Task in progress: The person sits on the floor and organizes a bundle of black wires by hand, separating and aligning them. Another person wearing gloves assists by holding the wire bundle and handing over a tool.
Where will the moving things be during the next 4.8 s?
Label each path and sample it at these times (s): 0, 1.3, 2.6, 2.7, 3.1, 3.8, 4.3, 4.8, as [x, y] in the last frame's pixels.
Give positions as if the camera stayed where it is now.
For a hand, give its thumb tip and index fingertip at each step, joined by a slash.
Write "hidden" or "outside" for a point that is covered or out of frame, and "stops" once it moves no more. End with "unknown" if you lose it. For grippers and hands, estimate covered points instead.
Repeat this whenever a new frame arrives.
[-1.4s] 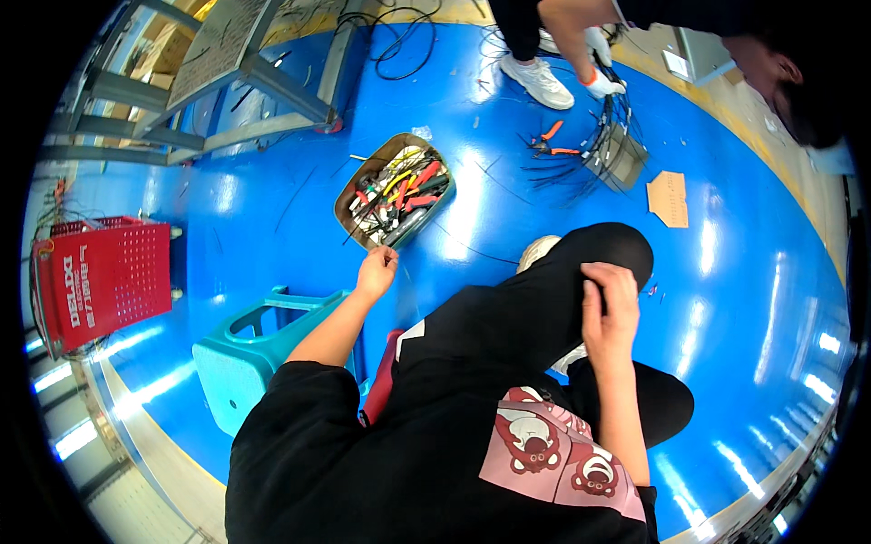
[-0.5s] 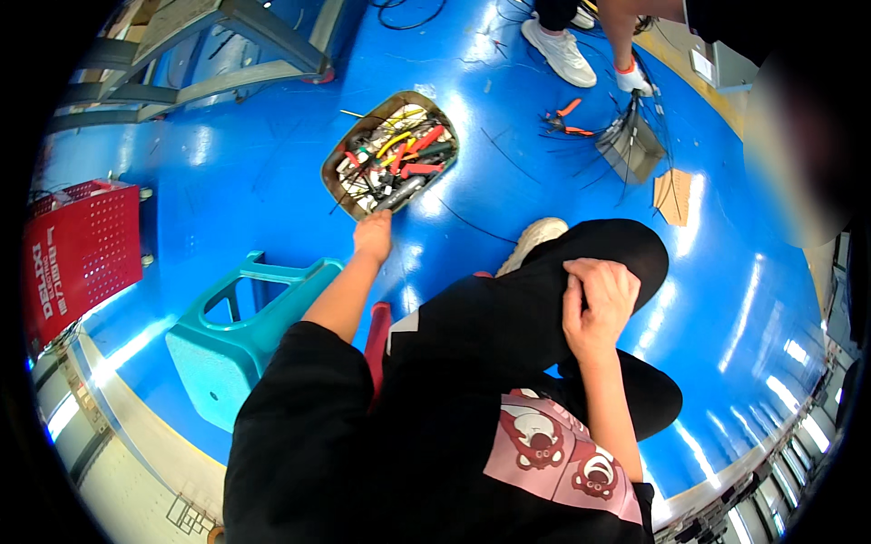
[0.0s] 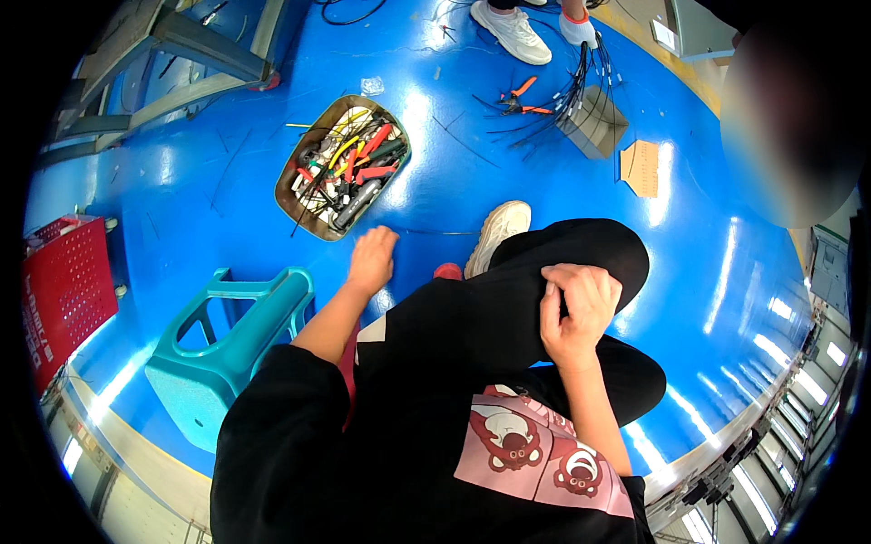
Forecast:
black cable tie: [442, 233] [460, 230] [313, 179] [313, 178] [329, 166] [323, 168] [327, 151] [318, 162]
left hand: [385, 254]/[395, 238] [429, 237]/[430, 234] [296, 203]/[296, 200] [294, 203]/[294, 199] [326, 195]/[316, 189] [310, 187]/[317, 186] [316, 180]/[313, 180] [296, 195]/[290, 193]
right hand: [555, 282]/[551, 275] [530, 336]/[519, 318] [523, 288]/[515, 277] [519, 288]/[509, 277] [515, 295]/[504, 282] [515, 293]/[501, 284] [498, 300]/[490, 280] [470, 285]/[465, 273]

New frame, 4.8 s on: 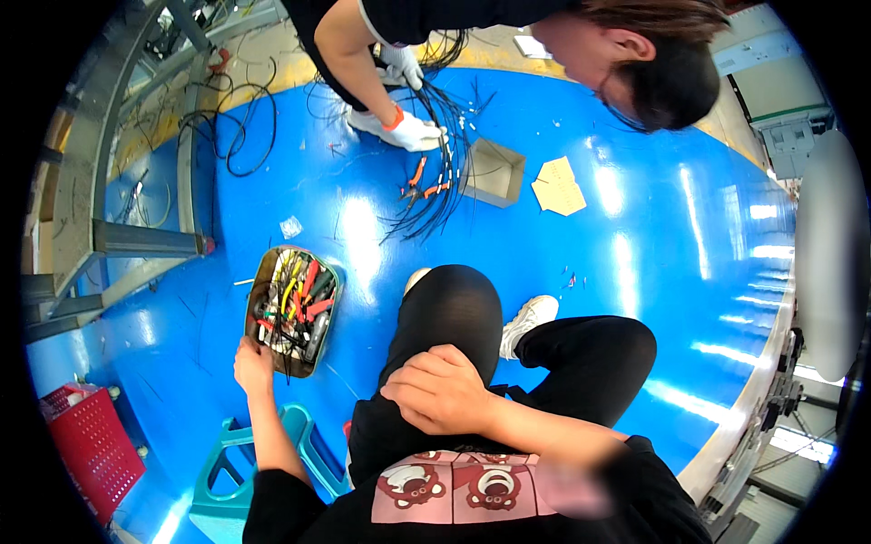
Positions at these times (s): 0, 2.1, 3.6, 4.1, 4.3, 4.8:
black cable tie: [263, 320] hidden [577, 184] [552, 214] [555, 222] [553, 213]
left hand: [259, 347]/[253, 347] [728, 522]/[739, 520] unknown
right hand: [404, 397]/[393, 391] [550, 239]/[546, 233] [555, 235]/[551, 234] [569, 238]/[565, 234] [575, 239]/[575, 244] [574, 230]/[575, 238]

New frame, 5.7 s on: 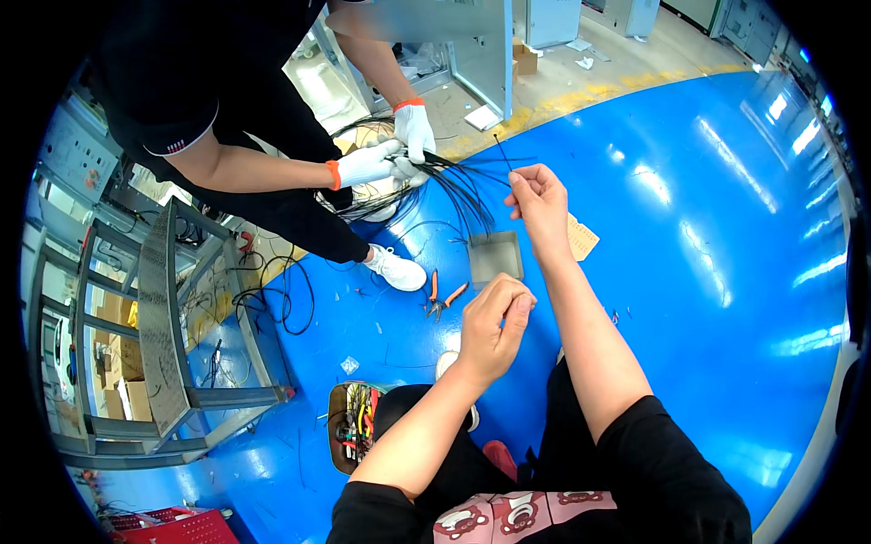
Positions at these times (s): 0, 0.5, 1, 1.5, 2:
left hand: [527, 296]/[528, 304] [527, 290]/[526, 296] [597, 302]/[589, 299] [376, 311]/[399, 307] unknown
right hand: [513, 175]/[511, 178] [520, 171]/[519, 172] [525, 177]/[528, 174] [468, 403]/[467, 390] [479, 353]/[480, 341]

